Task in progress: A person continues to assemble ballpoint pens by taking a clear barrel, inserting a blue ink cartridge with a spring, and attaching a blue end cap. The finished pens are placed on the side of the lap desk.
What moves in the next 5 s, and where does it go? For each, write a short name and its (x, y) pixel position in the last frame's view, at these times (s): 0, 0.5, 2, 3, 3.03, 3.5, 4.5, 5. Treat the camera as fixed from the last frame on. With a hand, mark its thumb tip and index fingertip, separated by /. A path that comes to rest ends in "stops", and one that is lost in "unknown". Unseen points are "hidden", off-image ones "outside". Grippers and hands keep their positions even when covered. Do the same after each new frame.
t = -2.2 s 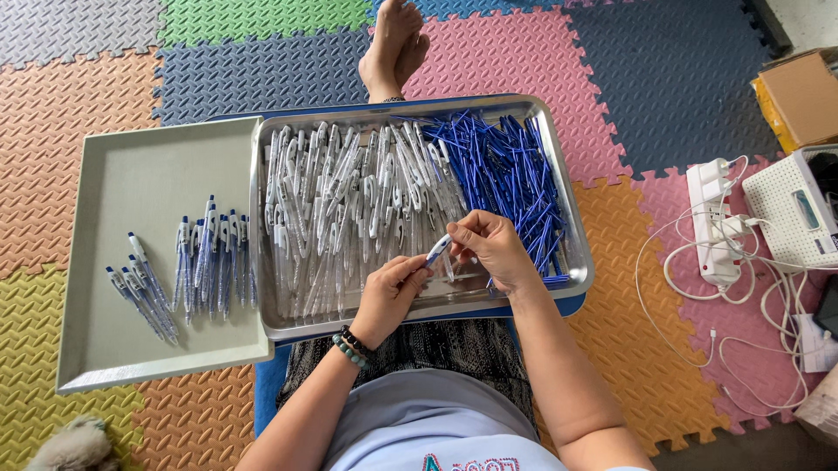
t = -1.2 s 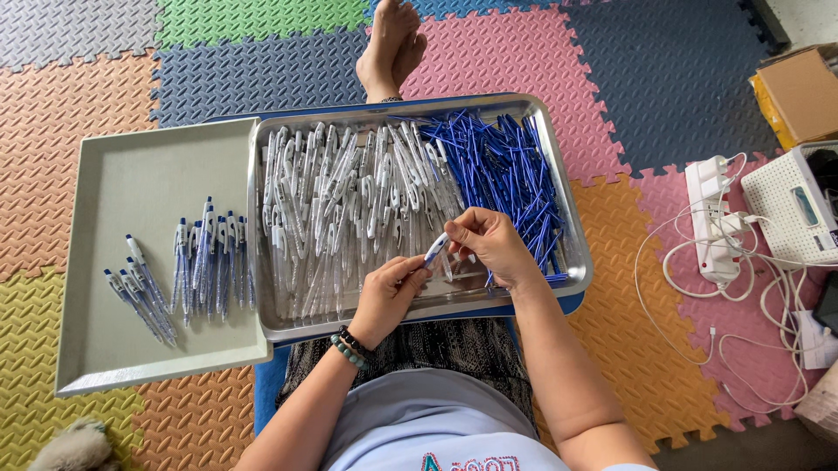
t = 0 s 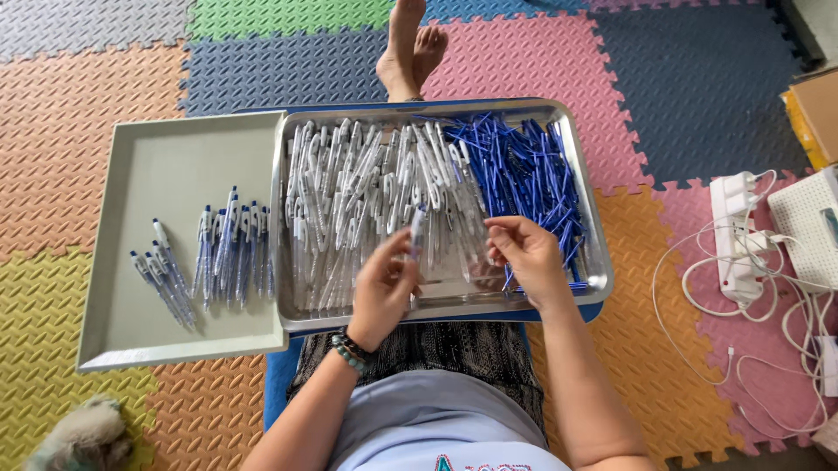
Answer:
clear pen with blue cap: (415, 243) (217, 229) (213, 238) stops
left hand: (411, 261)/(410, 232) (226, 241)/(210, 222) (453, 279)/(445, 261) (450, 277)/(456, 261) (450, 277)/(456, 261) (432, 277)/(445, 258) (443, 274)/(445, 245) (450, 280)/(455, 256)
right hand: (491, 228)/(487, 222) (541, 232)/(541, 230) (525, 236)/(526, 234) (481, 235)/(487, 228) (480, 236)/(486, 229) (543, 231)/(547, 228) (531, 212)/(536, 205) (544, 197)/(550, 190)

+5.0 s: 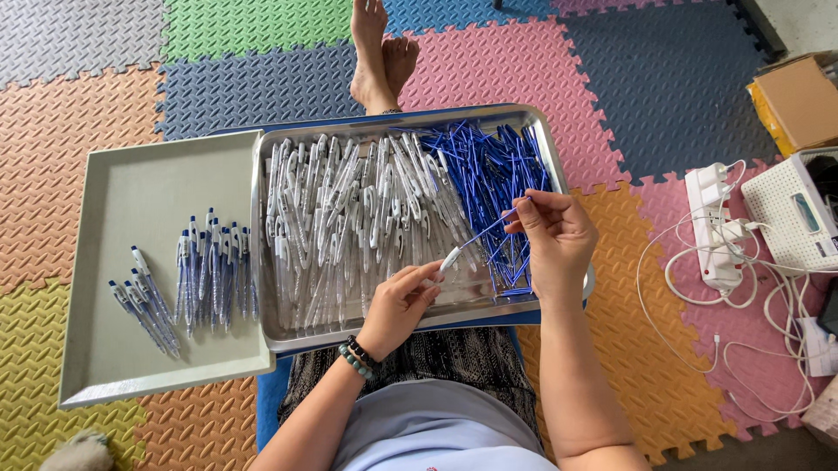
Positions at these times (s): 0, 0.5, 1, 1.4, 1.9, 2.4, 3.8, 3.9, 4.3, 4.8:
blue ink cartridge: (488, 229) (463, 247) hidden hidden hidden hidden hidden hidden hidden hidden
blue end cap with stem: hidden hidden hidden hidden (484, 226) (474, 231) (465, 239) stops
right hand: (521, 202)/(527, 195) (476, 223)/(484, 220) (511, 211)/(511, 214) (485, 236)/(488, 229) (483, 220)/(493, 206) (467, 232)/(481, 218) (467, 228)/(474, 216) (468, 229)/(473, 217) (469, 227)/(476, 217) (468, 229)/(481, 226)

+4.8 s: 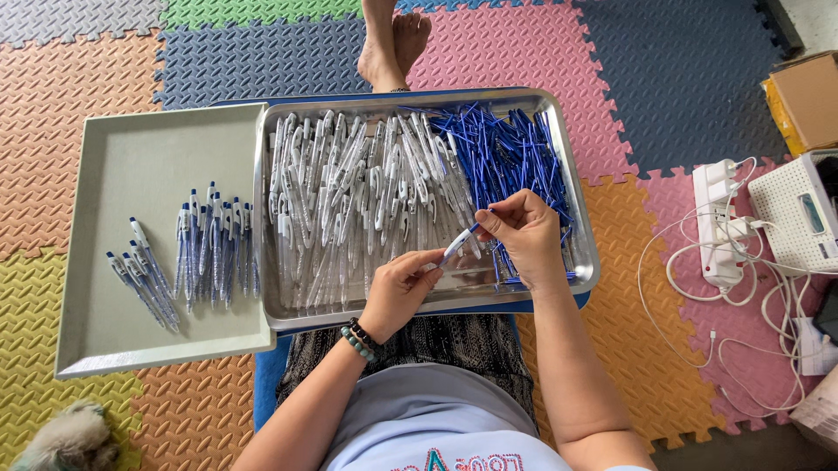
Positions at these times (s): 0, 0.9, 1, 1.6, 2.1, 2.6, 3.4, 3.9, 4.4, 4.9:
right hand: (478, 214)/(491, 211) (483, 213)/(480, 203) (483, 212)/(480, 203) (484, 209)/(479, 198) (491, 204)/(495, 198) (483, 210)/(488, 203) (481, 213)/(487, 207) (482, 213)/(483, 204) (482, 215)/(484, 208) (472, 218)/(473, 210)

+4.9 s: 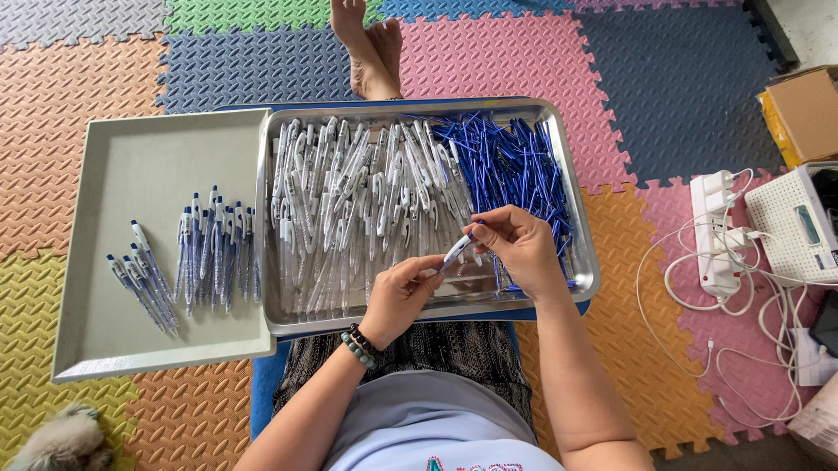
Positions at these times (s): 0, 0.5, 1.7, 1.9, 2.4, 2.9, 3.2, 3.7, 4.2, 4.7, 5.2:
clear pen barrel with white clip: (444, 263) (442, 261) (448, 263) (449, 261) (426, 249) (204, 235) (204, 245) stops
blue end cap with stem: (471, 235) (468, 235) (472, 236) (476, 234) (444, 215) (285, 206) (188, 201) stops
left hand: (437, 277)/(441, 260) (435, 274)/(440, 259) (440, 276)/(445, 259) (440, 276)/(442, 259) (426, 269)/(426, 245) (225, 239)/(205, 219) (287, 229)/(275, 210) (405, 256)/(399, 242) (431, 253)/(418, 241) (431, 253)/(414, 242) (436, 279)/(434, 254)
right hand: (474, 226)/(476, 218) (472, 229)/(467, 227) (476, 228)/(469, 230) (484, 224)/(475, 226) (478, 257)/(476, 255) (484, 253)/(481, 253) (471, 264)/(471, 263) (479, 265)/(482, 263) (509, 250)/(510, 245) (494, 255)/(494, 247) (498, 248)/(497, 243)

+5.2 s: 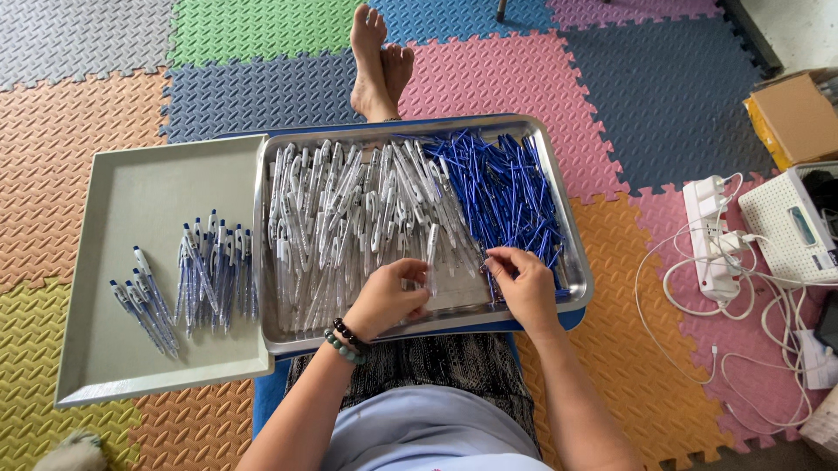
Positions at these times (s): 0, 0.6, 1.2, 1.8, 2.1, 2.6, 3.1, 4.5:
clear pen barrel with white clip: (431, 260) (451, 270) (451, 275) (442, 263) (444, 265) (448, 272) (450, 275) (430, 263)
blue ink cartridge: hidden hidden hidden hidden (503, 251) (510, 236) (502, 232) hidden
left hand: (430, 293)/(427, 269) (445, 292)/(446, 280) (447, 293)/(447, 281) (440, 287)/(439, 275) (440, 290)/(439, 276) (444, 292)/(442, 278) (445, 293)/(444, 279) (431, 287)/(424, 256)
right hand: (490, 261)/(488, 256) (477, 236)/(483, 233) (473, 247)/(475, 242) (505, 239)/(515, 230) (509, 242)/(517, 220) (526, 219)/(535, 201) (521, 214)/(535, 196) (509, 262)/(510, 262)

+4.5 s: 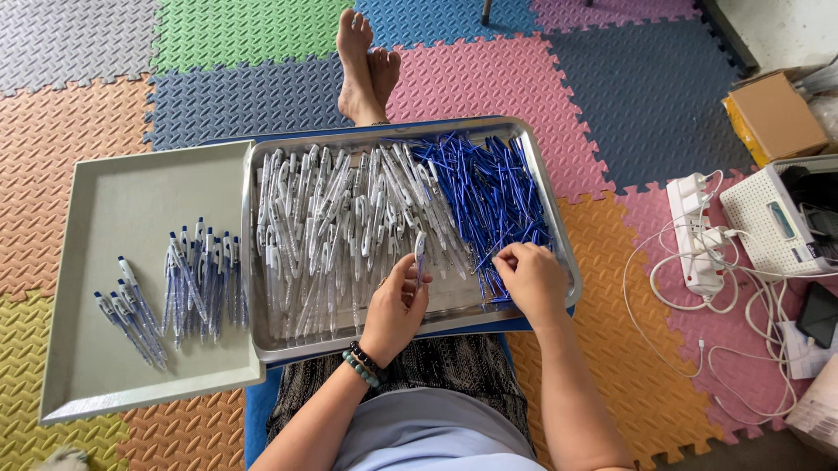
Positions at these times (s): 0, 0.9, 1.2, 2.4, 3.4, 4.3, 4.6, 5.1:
blue end cap with stem: hidden hidden hidden (495, 260) (499, 249) (470, 266) (448, 273) (477, 241)
left hand: (421, 289)/(414, 259) (427, 284)/(424, 269) (427, 285)/(425, 270) (425, 292)/(423, 259) (425, 293)/(424, 262) (409, 289)/(419, 264) (422, 283)/(422, 274) (421, 283)/(425, 268)
right hand: (498, 262)/(499, 263) (495, 271)/(499, 269) (495, 273)/(500, 270) (501, 265)/(498, 258) (501, 260)/(505, 250) (466, 271)/(467, 266) (431, 284)/(437, 271) (477, 241)/(487, 226)

